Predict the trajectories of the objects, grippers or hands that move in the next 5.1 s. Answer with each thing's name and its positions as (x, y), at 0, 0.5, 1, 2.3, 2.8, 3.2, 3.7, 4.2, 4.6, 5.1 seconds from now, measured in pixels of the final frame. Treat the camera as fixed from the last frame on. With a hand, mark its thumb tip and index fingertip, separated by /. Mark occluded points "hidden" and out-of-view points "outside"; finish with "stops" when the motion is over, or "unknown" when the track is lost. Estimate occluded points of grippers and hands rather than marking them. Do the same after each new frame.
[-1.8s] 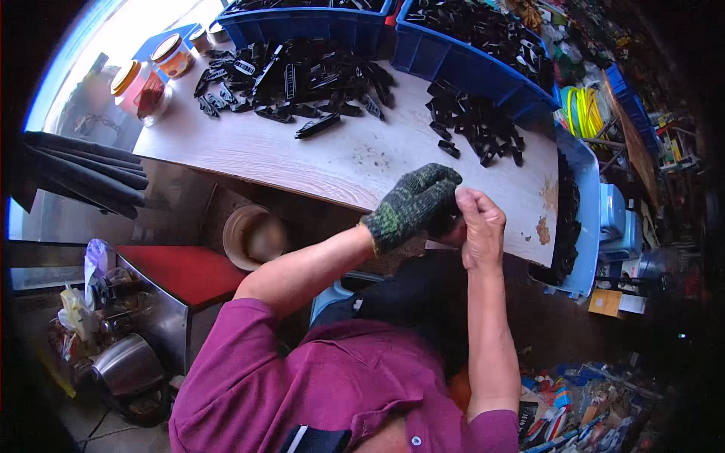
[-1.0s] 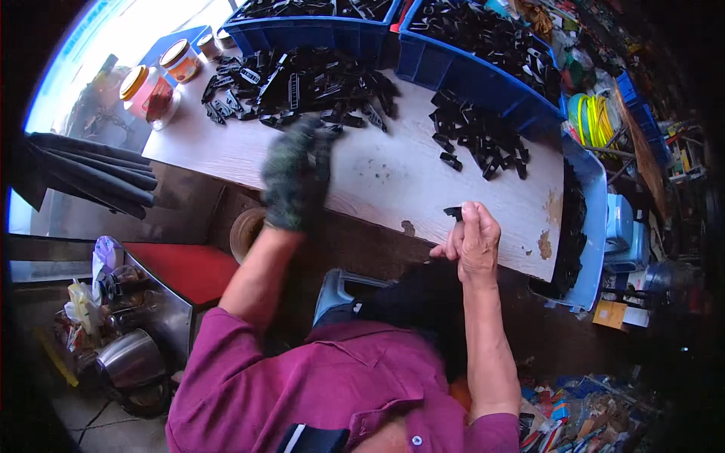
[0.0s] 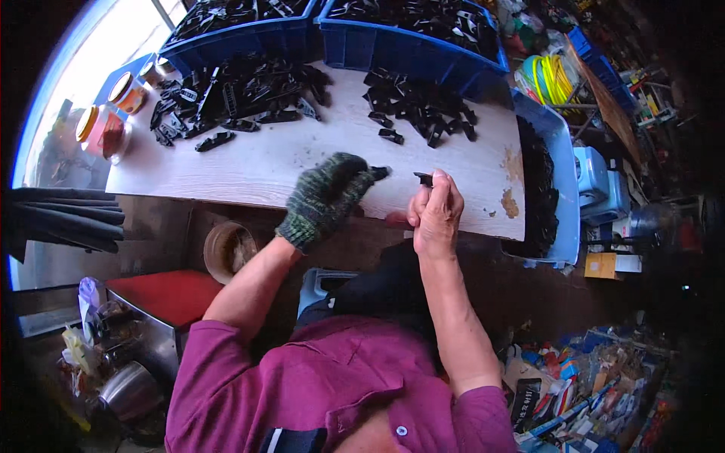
small black plastic clip: (424, 179) (419, 179) (419, 177) (416, 184) (425, 183) (536, 185) hidden hidden hidden hidden
long black plastic piece: (376, 174) (406, 185) (402, 186) (412, 191) (413, 185) (527, 180) hidden hidden hidden hidden
small black plastic clip: (391, 136) (391, 136) (391, 136) (391, 136) (391, 136) (406, 144) (425, 154) (423, 175) (433, 173) (437, 175)
long black plastic piece: (280, 117) (280, 117) (280, 117) (280, 117) (280, 117) (280, 117) (280, 117) (280, 117) (296, 127) (345, 144)
left hand: (365, 179)/(364, 168) (393, 177)/(396, 174) (386, 169)/(390, 173) (400, 190)/(401, 169) (404, 173)/(407, 152) (387, 147)/(389, 138) (421, 164)/(425, 154) (381, 166)/(374, 137) (292, 133)/(289, 119) (328, 163)/(328, 153)
right hand: (437, 170)/(424, 181) (436, 172)/(424, 190) (433, 173)/(424, 192) (426, 175)/(424, 196) (439, 176)/(434, 195) (552, 179)/(538, 190) (426, 161)/(423, 159) (431, 164)/(420, 180) (443, 163)/(430, 179) (448, 167)/(432, 179)

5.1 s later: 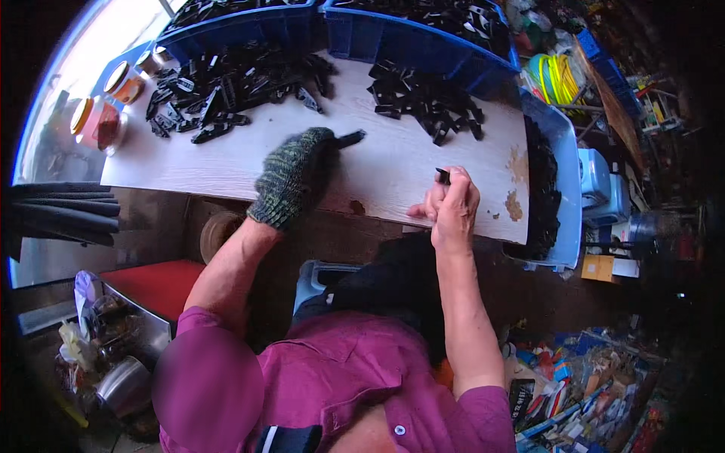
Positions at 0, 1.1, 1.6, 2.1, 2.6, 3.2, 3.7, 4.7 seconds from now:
small black plastic clip: (387, 112) (387, 112) (407, 135) (428, 162) (436, 178) (448, 179) (451, 181) (486, 180)
long black plastic piece: (212, 133) (212, 133) (212, 133) (212, 133) (212, 133) (272, 149) (418, 190) (475, 176)
left hand: (330, 158)/(329, 147) (434, 180)/(437, 170) (382, 121)/(388, 111) (428, 159)/(427, 143) (367, 164)/(356, 133) (270, 156)/(256, 140) (397, 190)/(401, 180) (420, 192)/(424, 171)
right hand: (455, 167)/(437, 178) (459, 176)/(451, 192) (561, 188)/(545, 197) (434, 158)/(431, 157) (449, 166)/(440, 181) (460, 167)/(446, 182) (464, 174)/(446, 180) (504, 170)/(492, 183)

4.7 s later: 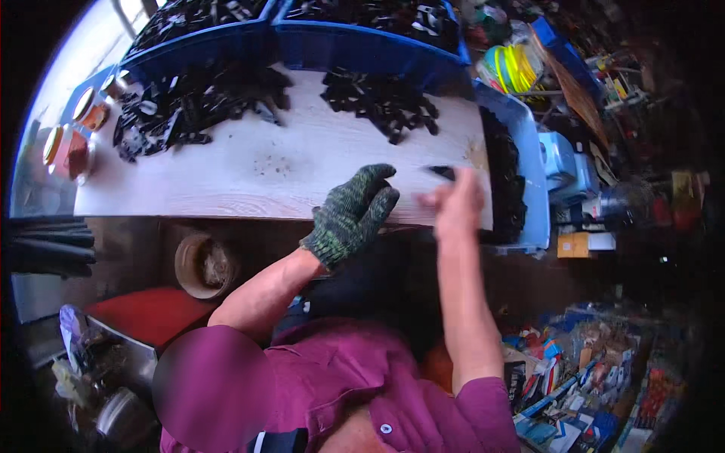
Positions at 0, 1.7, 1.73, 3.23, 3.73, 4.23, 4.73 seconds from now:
long black plastic piece: (266, 112) (333, 142) (335, 143) (331, 141) (365, 152) (395, 180) (399, 182)
small black plastic clip: hidden hidden hidden (385, 172) (412, 170) stops
left hand: (385, 191)/(388, 170) (322, 148)/(317, 142) (324, 151)/(322, 144) (371, 187)/(379, 171) (353, 164)/(349, 154) (382, 173)/(384, 164) (381, 170)/(384, 166)
right hand: (468, 163)/(457, 177) (400, 132)/(412, 133) (400, 133)/(413, 135) (386, 174)/(386, 188) (424, 161)/(415, 178) (415, 166)/(412, 185) (422, 170)/(417, 189)

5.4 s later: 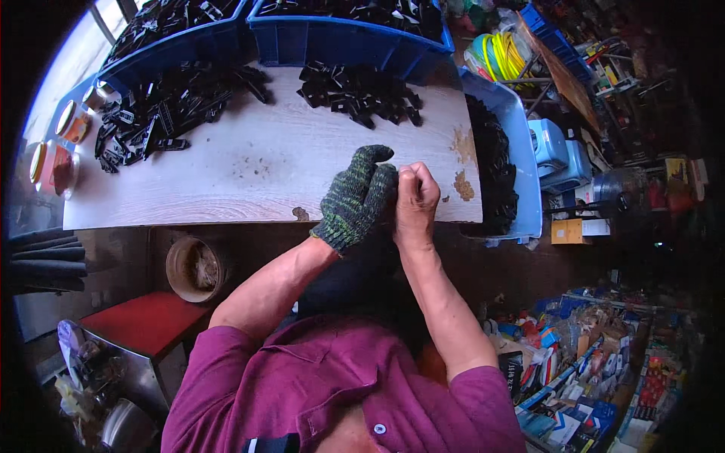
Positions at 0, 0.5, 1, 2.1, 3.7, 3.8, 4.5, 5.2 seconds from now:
long black plastic piece: (392, 171) (403, 167) (408, 165) hidden hidden hidden hidden hidden
small black plastic clip: (405, 171) (417, 173) (424, 175) hidden hidden hidden hidden hidden
small black plastic clip: hidden hidden hidden (400, 137) (389, 148) (388, 149) (396, 154) (454, 139)
long black plastic piece: (258, 91) (258, 91) (258, 91) (258, 91) (274, 108) (274, 109) (391, 165) (444, 136)
left hand: (388, 171)/(385, 155) (391, 176)/(391, 160) (392, 171)/(396, 154) (374, 147)/(382, 116) (265, 122)/(264, 109) (266, 125)/(264, 113) (371, 162)/(373, 157) (399, 161)/(394, 136)
right hand: (402, 168)/(404, 188) (397, 176)/(401, 158) (404, 175)/(409, 160) (406, 135)/(404, 141) (399, 137)/(393, 155) (399, 138)/(393, 155) (409, 144)/(401, 162) (420, 145)/(414, 160)

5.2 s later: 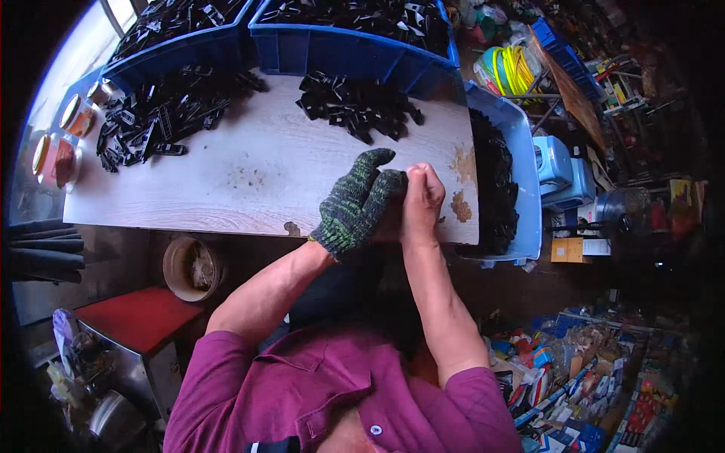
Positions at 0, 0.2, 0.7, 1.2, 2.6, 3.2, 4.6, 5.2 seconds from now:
small black plastic clip: (452, 157) (467, 154) hidden hidden hidden hidden hidden hidden
small black plastic clip: hidden hidden hidden hidden (383, 167) (388, 166) (442, 159) hidden
long black plastic piece: (170, 149) (170, 149) (170, 149) (170, 149) hidden (221, 168) (429, 156) hidden
left hand: (392, 180)/(389, 153) (396, 189)/(390, 167) (401, 194)/(395, 170) (397, 185)/(391, 165) (209, 153)/(189, 141) (217, 179)/(217, 163) (365, 195)/(363, 171) (364, 203)/(361, 181)
right hand: (416, 164)/(409, 179) (483, 147)/(469, 156) (407, 128)/(410, 136) (408, 124)/(411, 135) (392, 151)/(388, 170) (399, 156)/(390, 170) (456, 153)/(444, 165) (361, 139)/(377, 133)

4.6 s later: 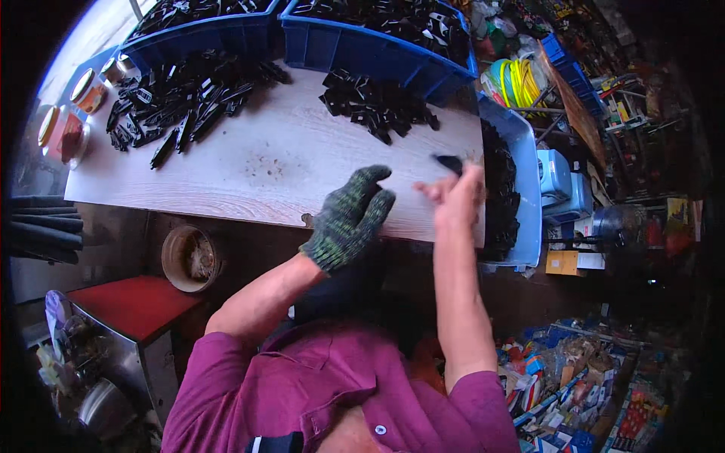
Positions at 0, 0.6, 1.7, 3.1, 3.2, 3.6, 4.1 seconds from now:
long black plastic piece: (207, 121) (207, 121) (207, 121) (263, 144) (302, 161) (389, 183) (398, 186)
left hand: (385, 193)/(384, 170) (383, 201)/(381, 180) (369, 148)/(364, 145) (256, 158)/(251, 149) (293, 172)/(289, 161) (373, 183)/(372, 176) (387, 174)/(385, 160)
right hand: (471, 160)/(458, 171) (381, 140)/(395, 135) (385, 155)/(379, 159) (408, 156)/(397, 174) (412, 157)/(400, 175) (415, 164)/(399, 177) (415, 170)/(409, 185)

